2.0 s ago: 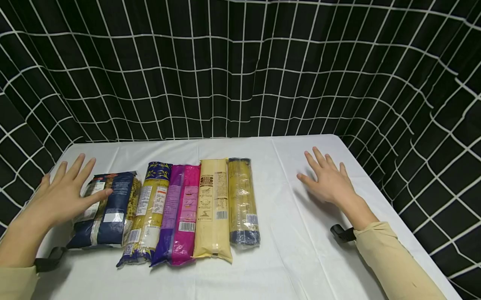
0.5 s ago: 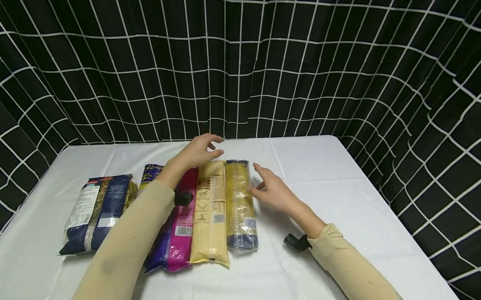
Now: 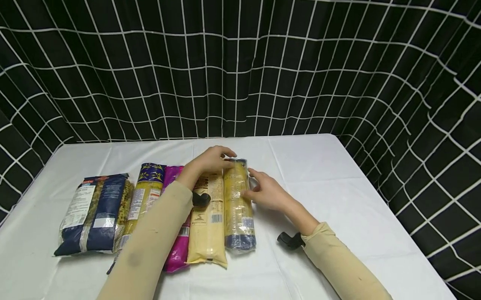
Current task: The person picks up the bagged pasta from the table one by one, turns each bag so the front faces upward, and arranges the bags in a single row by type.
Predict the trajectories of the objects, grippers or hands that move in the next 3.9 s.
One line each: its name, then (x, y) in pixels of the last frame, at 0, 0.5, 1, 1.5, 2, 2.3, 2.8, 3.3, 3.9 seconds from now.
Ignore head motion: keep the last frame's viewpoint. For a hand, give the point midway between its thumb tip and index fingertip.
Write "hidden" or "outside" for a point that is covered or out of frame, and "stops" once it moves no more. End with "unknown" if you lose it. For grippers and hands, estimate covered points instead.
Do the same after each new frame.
left hand: (246, 159) (248, 160) (248, 157) (251, 152) (253, 152) (251, 152) stops
right hand: (255, 177) (253, 180) (257, 174) (258, 171) (257, 172) (259, 164) (258, 162) (260, 162) (262, 159)

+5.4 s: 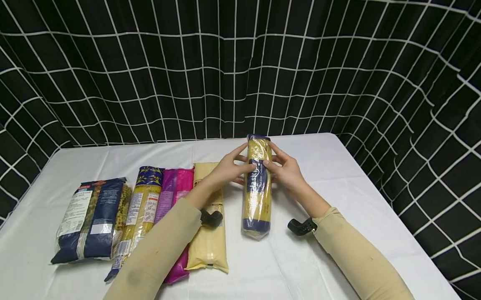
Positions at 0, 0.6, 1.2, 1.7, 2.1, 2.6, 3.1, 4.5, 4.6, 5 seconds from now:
clear spaghetti bag with blue label and ends: (258, 185) (283, 166) (293, 164) (292, 168) stops
cream-yellow pasta bag: (210, 222) (210, 222) (210, 222) (210, 222) (210, 222) (210, 222) (207, 213) (221, 210) stops
left hand: (261, 153) (282, 149) (289, 153) (283, 155) (245, 152) (224, 164) (223, 164) (229, 151) (228, 150) (228, 147)
right hand: (275, 151) (293, 139) (299, 143) (299, 148) (272, 158) (229, 194) (232, 184) (238, 168) stops

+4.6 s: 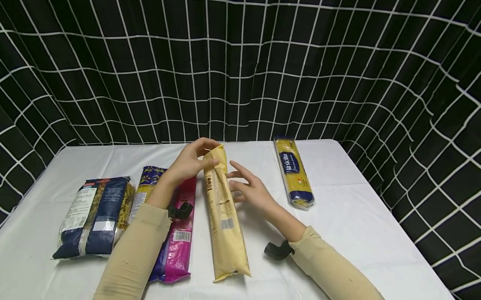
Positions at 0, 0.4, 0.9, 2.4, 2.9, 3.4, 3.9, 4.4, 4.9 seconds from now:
cream-yellow pasta bag: (223, 211) (222, 208) (232, 202) (246, 184) (265, 169) (269, 169) stops
left hand: (232, 153) (232, 149) (239, 149) (243, 147) (262, 146) (265, 147) (264, 152) (256, 154) (218, 156)
right hand: (241, 170) (240, 170) (246, 165) (265, 152) (281, 143) (283, 146) (281, 152) (274, 158) (230, 184)

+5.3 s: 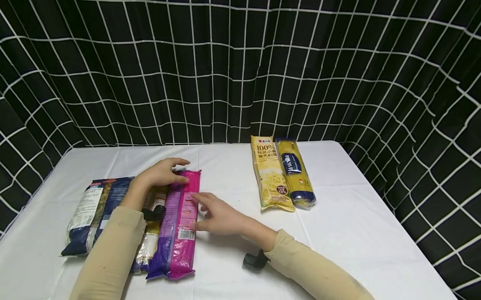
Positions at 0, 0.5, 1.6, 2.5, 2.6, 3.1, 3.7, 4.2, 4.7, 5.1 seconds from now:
magenta and purple spaghetti bag: (178, 223) (179, 223) (191, 217) (190, 216) (189, 215) (199, 204) (196, 200) (198, 193) (221, 181) (234, 171)
left hand: (205, 168) (205, 174) (212, 161) (210, 158) (210, 157) (215, 154) (212, 152) (210, 148) (224, 147) (235, 147)
right hand: (207, 203) (207, 200) (216, 184) (218, 175) (217, 175) (221, 170) (227, 164) (231, 164) (246, 150) (255, 144)

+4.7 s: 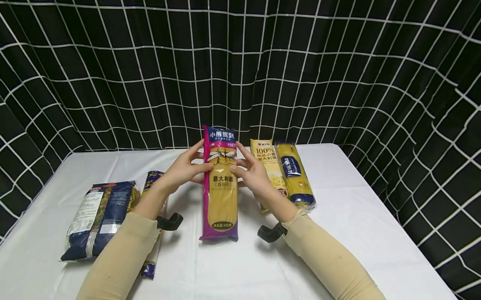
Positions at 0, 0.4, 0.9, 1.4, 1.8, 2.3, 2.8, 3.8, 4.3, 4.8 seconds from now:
magenta and purple spaghetti bag: (221, 183) (233, 174) (239, 173) stops
yellow spaghetti bag with star-patterned navy ends: (159, 215) (159, 215) (159, 215) (159, 215) (159, 215) (159, 215) (159, 215) (159, 215) (146, 220) (147, 219)
left hand: (224, 150) (234, 150) (240, 152) (242, 155) (242, 157) (242, 160) (231, 161) (179, 171) (179, 176) (178, 173)
right hand: (245, 153) (254, 147) (259, 151) (260, 155) (259, 158) (259, 160) (253, 169) (182, 209) (173, 213) (180, 200)

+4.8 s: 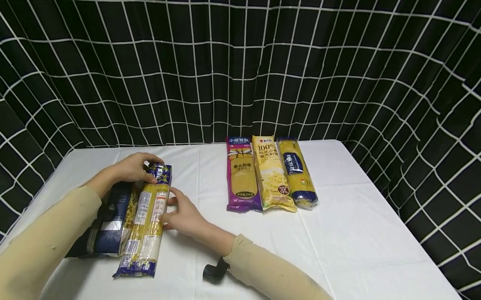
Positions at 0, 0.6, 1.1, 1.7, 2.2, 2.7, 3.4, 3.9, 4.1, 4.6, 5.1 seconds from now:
yellow spaghetti bag with star-patterned navy ends: (147, 220) (148, 218) (158, 218) (155, 216) (153, 213) (163, 207) (161, 203) (161, 197) (161, 195) (176, 187) (198, 169)
left hand: (179, 170) (181, 161) (187, 156) (186, 156) (183, 155) (190, 154) (187, 152) (178, 147) (179, 148) (190, 149) (210, 149)
right hand: (181, 197) (183, 191) (186, 187) (190, 178) (189, 178) (194, 174) (198, 166) (200, 169) (199, 169) (209, 163) (225, 149)

